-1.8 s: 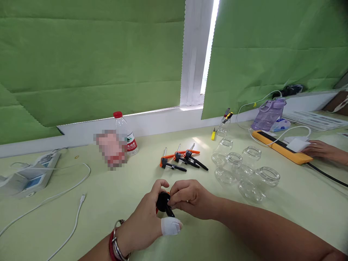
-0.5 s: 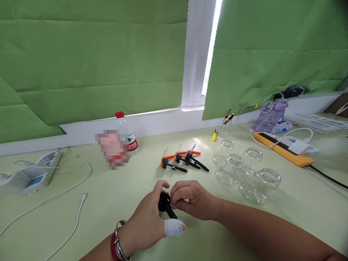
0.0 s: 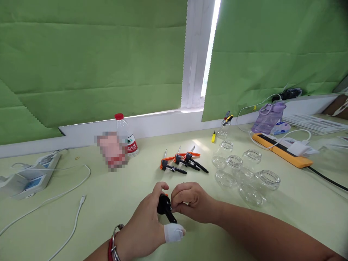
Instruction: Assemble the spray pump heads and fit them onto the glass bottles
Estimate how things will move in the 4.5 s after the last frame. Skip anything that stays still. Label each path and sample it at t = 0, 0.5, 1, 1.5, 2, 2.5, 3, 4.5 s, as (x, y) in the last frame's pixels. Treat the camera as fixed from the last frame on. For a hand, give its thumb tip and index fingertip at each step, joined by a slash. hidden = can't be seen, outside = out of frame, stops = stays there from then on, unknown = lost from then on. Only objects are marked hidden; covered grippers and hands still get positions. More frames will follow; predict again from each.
black and orange spray pump head: (166, 207) (167, 207) (167, 207) (167, 207) (167, 208) (167, 208) (166, 201) (161, 177)
left hand: (178, 230)/(170, 190) (180, 230)/(170, 191) (180, 229)/(169, 191) (181, 230)/(168, 187) (180, 231)/(169, 188) (181, 231)/(169, 187) (175, 215)/(164, 179) (162, 181)/(159, 162)
right hand: (173, 208)/(174, 213) (172, 208)/(174, 213) (172, 206)/(174, 210) (172, 207)/(172, 207) (172, 209)/(173, 212) (171, 209)/(174, 209) (169, 200)/(170, 215) (179, 159)/(180, 150)

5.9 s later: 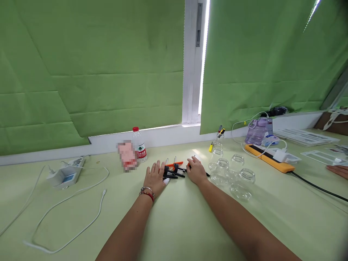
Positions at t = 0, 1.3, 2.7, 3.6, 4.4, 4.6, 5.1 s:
black and orange spray pump head: (167, 175) (164, 191) (154, 190) (157, 186) (168, 190) (171, 193) (171, 198)
clear glass bottle: (244, 184) (244, 184) (187, 176) (194, 181) (192, 191) (188, 192) (188, 196)
left hand: (167, 178)/(165, 163) (160, 201)/(163, 183) (153, 198)/(155, 185) (158, 195)/(156, 181) (170, 200)/(166, 185) (174, 203)/(169, 187) (175, 210)/(170, 193)
right hand: (188, 166)/(188, 160) (240, 190)/(266, 175) (189, 190)/(189, 171) (201, 175)/(197, 173) (196, 183)/(190, 180) (195, 185)/(189, 181) (194, 188)/(189, 183)

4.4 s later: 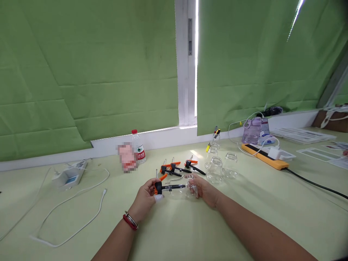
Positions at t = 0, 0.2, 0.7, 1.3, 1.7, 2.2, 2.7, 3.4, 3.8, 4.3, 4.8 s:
black and orange spray pump head: (163, 187) (166, 189) (165, 193) (164, 194) (165, 195) (163, 193) stops
clear glass bottle: (186, 187) (183, 189) (182, 192) (182, 194) (182, 194) (181, 192) (180, 192) stops
left hand: (165, 196)/(162, 182) (168, 199)/(165, 184) (169, 204)/(165, 189) (173, 204)/(168, 189) (174, 206)/(170, 189) (172, 203)/(168, 187) (172, 203)/(167, 188) (170, 201)/(165, 187) stops
right hand: (190, 180)/(185, 177) (189, 181)/(184, 179) (187, 184)/(183, 180) (186, 184)/(183, 183) (188, 177)/(183, 187) (191, 175)/(182, 181) (186, 188)/(181, 180) (188, 185)/(182, 176) (187, 191)/(182, 175) (187, 184)/(181, 179) (188, 196)/(184, 172)

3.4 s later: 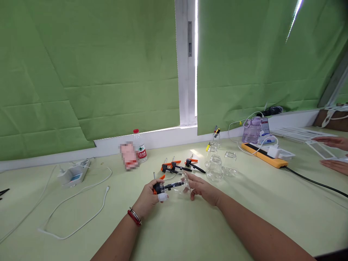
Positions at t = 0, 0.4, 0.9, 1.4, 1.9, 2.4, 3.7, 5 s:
right hand: (188, 181)/(182, 173) (187, 186)/(183, 172) (187, 180)/(181, 176) (188, 191)/(184, 169) (187, 184)/(183, 175) (187, 183)/(182, 174) (187, 187)/(182, 171) (186, 194)/(183, 170)

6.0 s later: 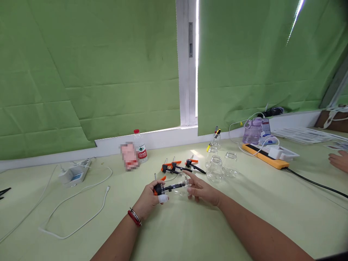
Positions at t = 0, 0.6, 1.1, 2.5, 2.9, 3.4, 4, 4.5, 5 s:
right hand: (187, 188)/(184, 172) (187, 185)/(182, 175) (188, 179)/(182, 181) (188, 179)/(182, 177) (187, 189)/(182, 171) (187, 177)/(182, 182) (187, 183)/(182, 173) (189, 175)/(183, 183) (188, 186)/(182, 170)

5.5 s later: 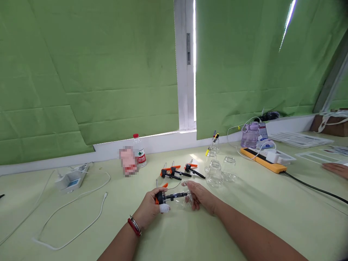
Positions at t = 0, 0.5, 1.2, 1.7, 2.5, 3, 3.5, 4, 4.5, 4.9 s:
black and orange spray pump head: (164, 197) (163, 196) (163, 195) (163, 194) (164, 186) (142, 183) (123, 181) stops
clear glass bottle: (181, 196) (179, 193) (179, 192) (179, 193) (165, 199) (145, 197) (128, 196) stops
black and orange spray pump head: (191, 169) (191, 169) (191, 169) (191, 169) (191, 169) (191, 169) (191, 169) (190, 169) (164, 196) (165, 193)
left hand: (171, 209)/(170, 191) (170, 206)/(168, 189) (171, 206)/(168, 189) (171, 203)/(166, 183) (171, 201)/(161, 176) unknown
right hand: (188, 181)/(182, 186) (188, 183)/(182, 179) (186, 186)/(182, 177) (187, 185)/(182, 180) (177, 210)/(173, 196) (185, 195)/(182, 183) (197, 181)/(196, 180) (196, 178)/(196, 181) (182, 199)/(178, 201) (198, 171)/(198, 163)

